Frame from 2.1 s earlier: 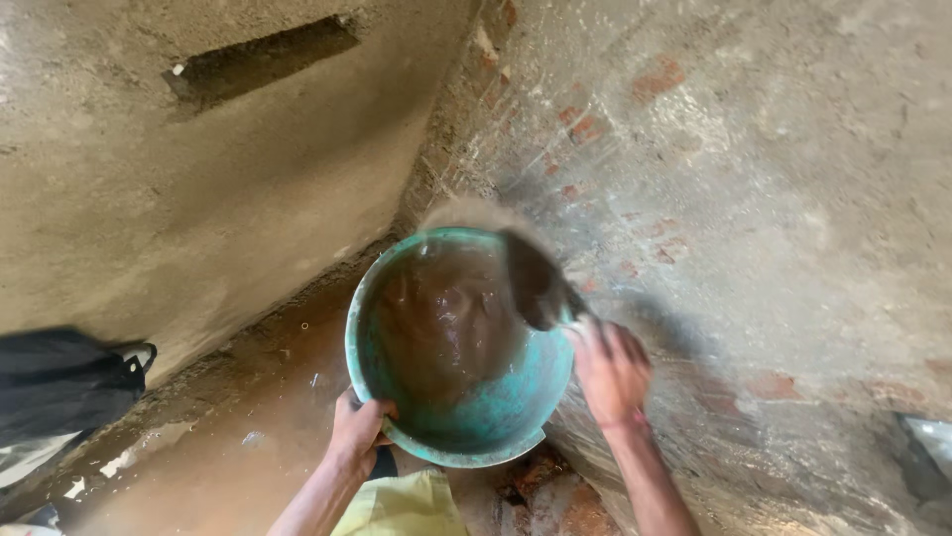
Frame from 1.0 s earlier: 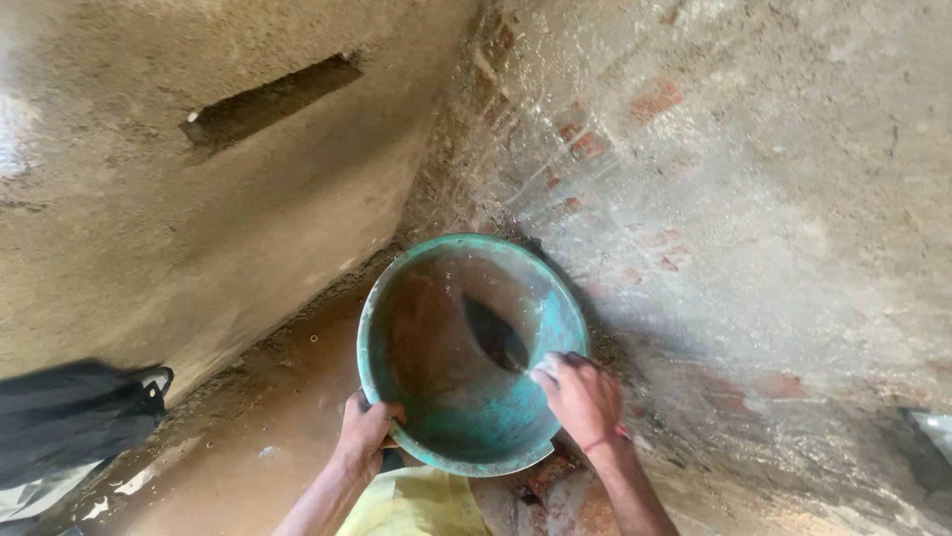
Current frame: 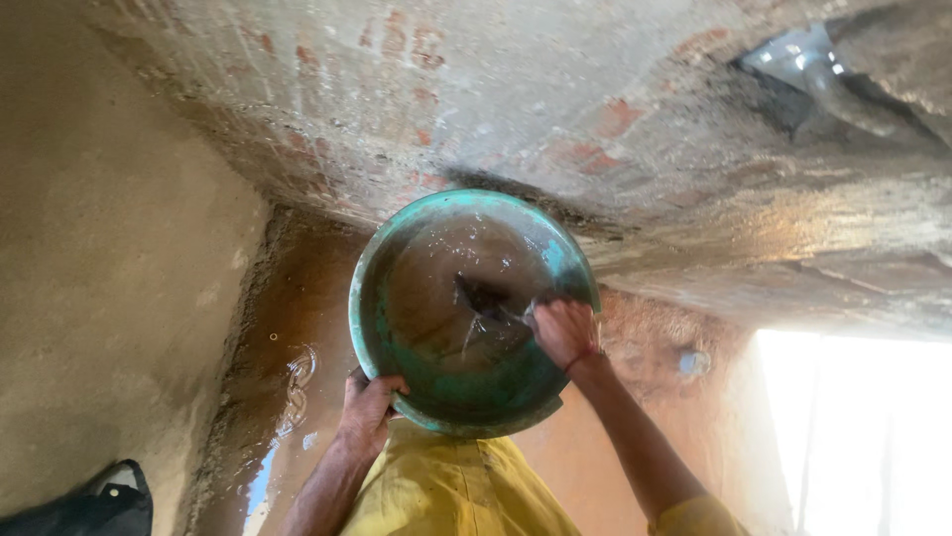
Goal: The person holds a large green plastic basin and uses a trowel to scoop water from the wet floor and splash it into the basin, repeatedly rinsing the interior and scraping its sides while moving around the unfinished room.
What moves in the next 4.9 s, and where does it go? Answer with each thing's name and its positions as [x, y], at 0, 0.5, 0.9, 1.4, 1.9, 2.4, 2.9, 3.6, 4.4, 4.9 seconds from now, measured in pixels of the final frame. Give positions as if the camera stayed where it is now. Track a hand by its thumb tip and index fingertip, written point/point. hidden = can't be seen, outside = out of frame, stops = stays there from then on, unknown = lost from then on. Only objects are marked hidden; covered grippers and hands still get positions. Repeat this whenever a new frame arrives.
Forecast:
green plastic basin: [473, 313] [519, 324] [549, 348] [598, 358] [635, 368] [690, 384] [741, 397] [811, 403] [893, 424] [929, 429]
pointed metal trowel: [488, 299] [601, 320] [570, 335] [604, 371] [819, 406] [713, 389] [792, 415] [902, 424] [918, 436] outside
left hand: [404, 384]/[402, 368] [447, 380]/[445, 360] [478, 399]/[475, 382] [523, 395]/[521, 376] [565, 397]/[551, 377] [624, 397]/[620, 380] [675, 405]/[670, 388] [753, 417]/[738, 399] [849, 460]/[832, 447] [885, 463]/[873, 455]
right hand: [529, 313]/[542, 316] [628, 370]/[636, 364] [613, 349]/[621, 346] [646, 408]/[651, 411] [821, 462]/[836, 468] [748, 419]/[757, 424] [821, 458]/[827, 456] [934, 474]/[936, 471] outside outside

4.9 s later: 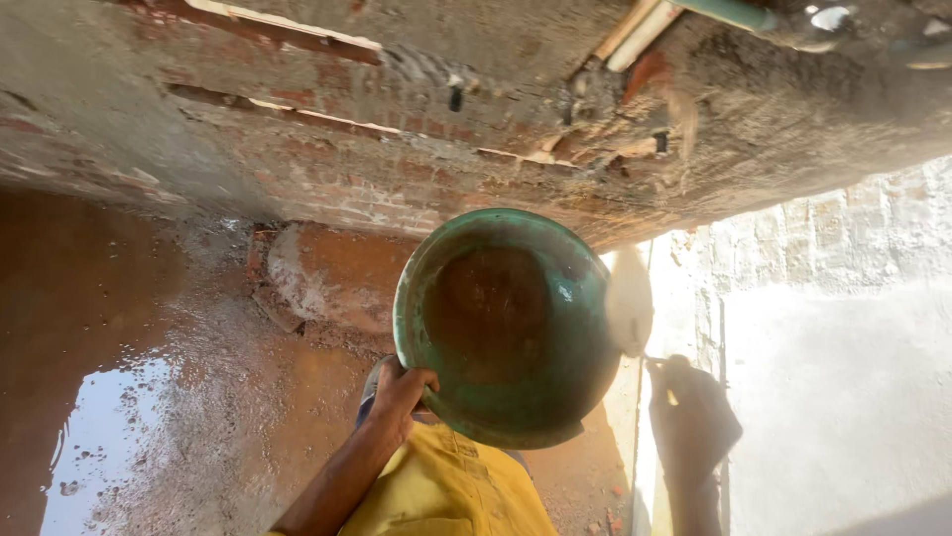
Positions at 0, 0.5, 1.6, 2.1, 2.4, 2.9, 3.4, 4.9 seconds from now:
green plastic basin: [507, 328] [556, 348] [687, 341] [709, 342] [731, 334] [703, 328] [816, 312] outside
pointed metal trowel: [629, 308] [604, 306] [732, 330] [775, 287] [779, 322] [855, 257] [867, 287] outside
left hand: [435, 379]/[433, 371] [503, 416]/[478, 396] [638, 401]/[623, 385] [679, 409]/[662, 394] [703, 403]/[686, 386] [705, 403]/[679, 388] [827, 398]/[773, 388] outside
right hand: [656, 365]/[660, 368] [652, 328]/[655, 328] [781, 357]/[785, 345] [826, 308]/[828, 296] [830, 326]/[829, 322] [892, 267]/[899, 253] [897, 250]/[903, 248] outside

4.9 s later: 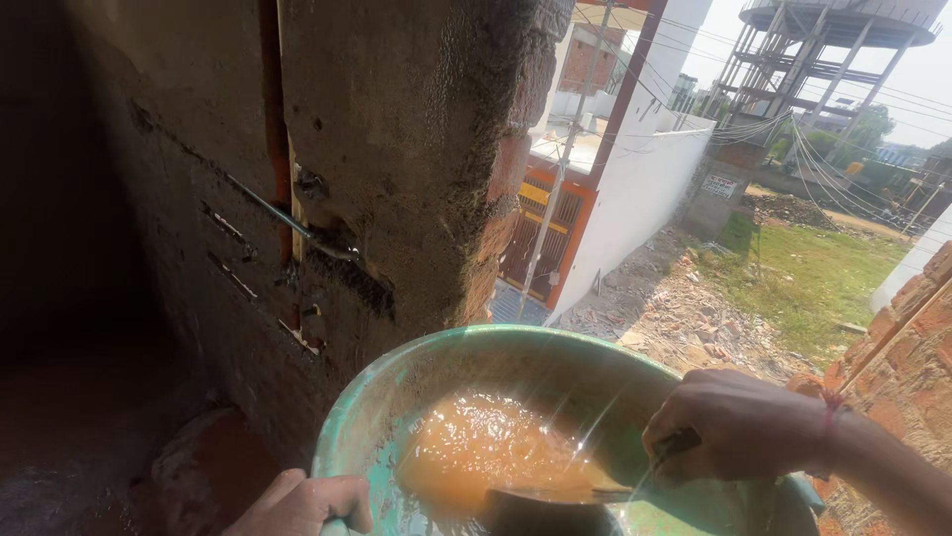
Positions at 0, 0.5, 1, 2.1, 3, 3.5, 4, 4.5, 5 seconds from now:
green plastic basin: [558, 454] [571, 487] outside outside outside outside outside outside outside
pointed metal trowel: [565, 506] [801, 148] outside outside outside outside outside outside outside
left hand: outside/[353, 529] outside outside outside outside outside outside outside outside
right hand: [666, 476]/[673, 473] [805, 272]/[814, 261] outside outside outside outside outside outside outside

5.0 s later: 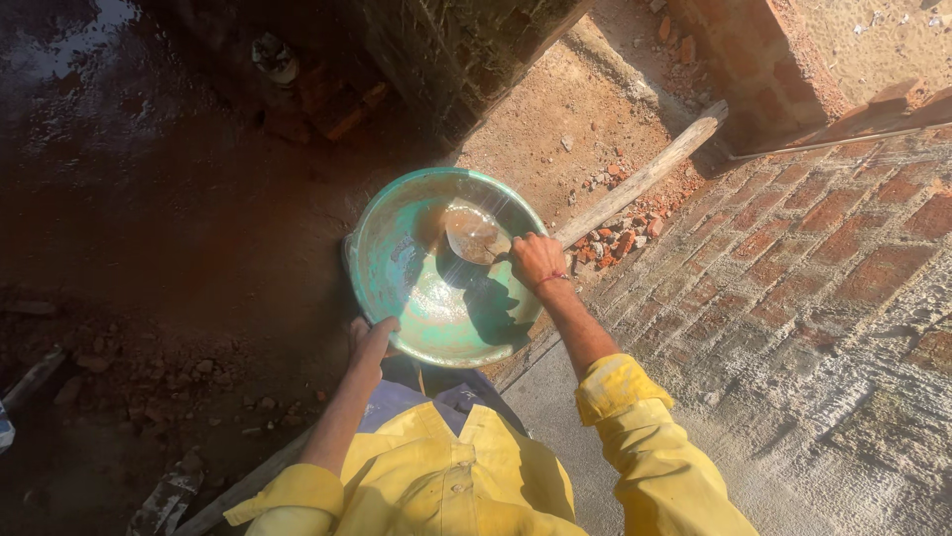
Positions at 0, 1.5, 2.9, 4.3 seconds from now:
green plastic basin: [449, 266] [387, 205] [218, 18] outside
pointed metal trowel: [479, 238] [434, 168] [305, 35] outside
left hand: [399, 320]/[396, 313] [337, 269]/[346, 268] [160, 90]/[173, 96] outside
right hand: [512, 250]/[517, 249] [468, 168]/[481, 171] [333, 23]/[348, 6] outside

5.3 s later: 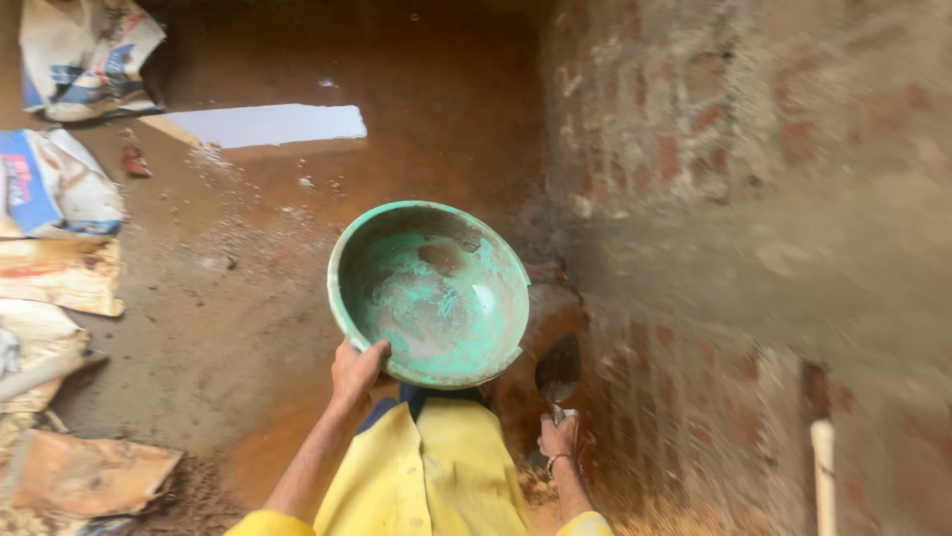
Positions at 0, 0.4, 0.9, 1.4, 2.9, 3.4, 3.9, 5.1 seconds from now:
green plastic basin: [428, 295] [321, 201] [282, 157] [279, 161] [277, 163] [274, 165] hidden [269, 165]
pointed metal trowel: [558, 375] [481, 242] [466, 127] [456, 130] [426, 129] [468, 128] [442, 126] [418, 141]
left hand: [384, 350]/[378, 344] [291, 246]/[282, 242] [235, 172]/[234, 171] [227, 168]/[225, 172] [231, 173]/[231, 172] [223, 176]/[223, 174] unknown
right hand: [542, 404]/[549, 409] [474, 271]/[478, 272] [458, 145]/[462, 148] [450, 154]/[456, 158] [427, 163]/[433, 161] [452, 152]/[458, 154] [435, 153]/[440, 153] [418, 172]/[422, 172]

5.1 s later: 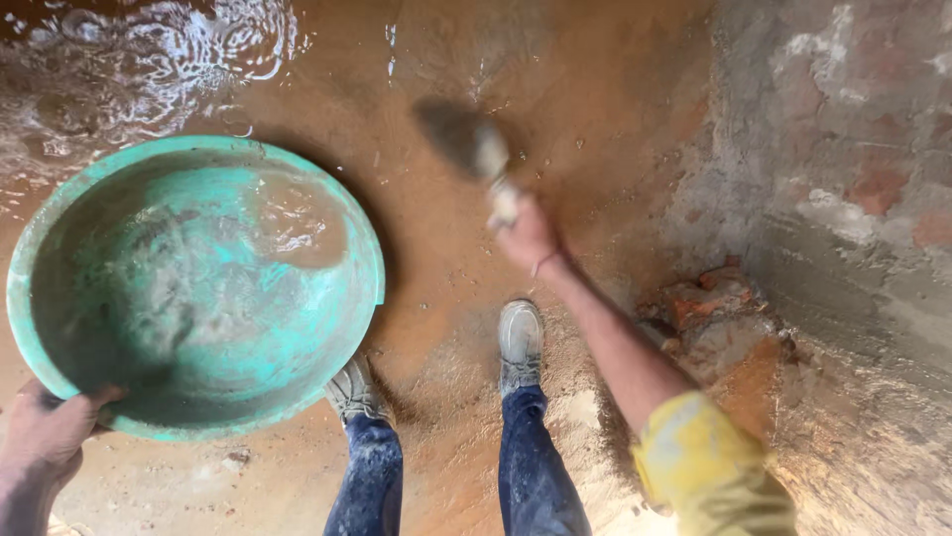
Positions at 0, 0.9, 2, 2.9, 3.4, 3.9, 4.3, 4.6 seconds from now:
green plastic basin: [196, 287] [204, 289] [245, 265] [225, 292] [324, 310] [658, 368] hidden hidden
pointed metal trowel: [467, 146] [505, 101] hidden [411, 194] [543, 334] hidden hidden hidden
left hand: [121, 381]/[113, 370] [130, 381]/[120, 366] [128, 377]/[118, 352] [151, 392]/[149, 378] unknown
right hand: [491, 220]/[494, 212] [516, 185]/[519, 179] [490, 182]/[502, 171] [463, 252]/[458, 223] [563, 424]/[563, 399] unknown

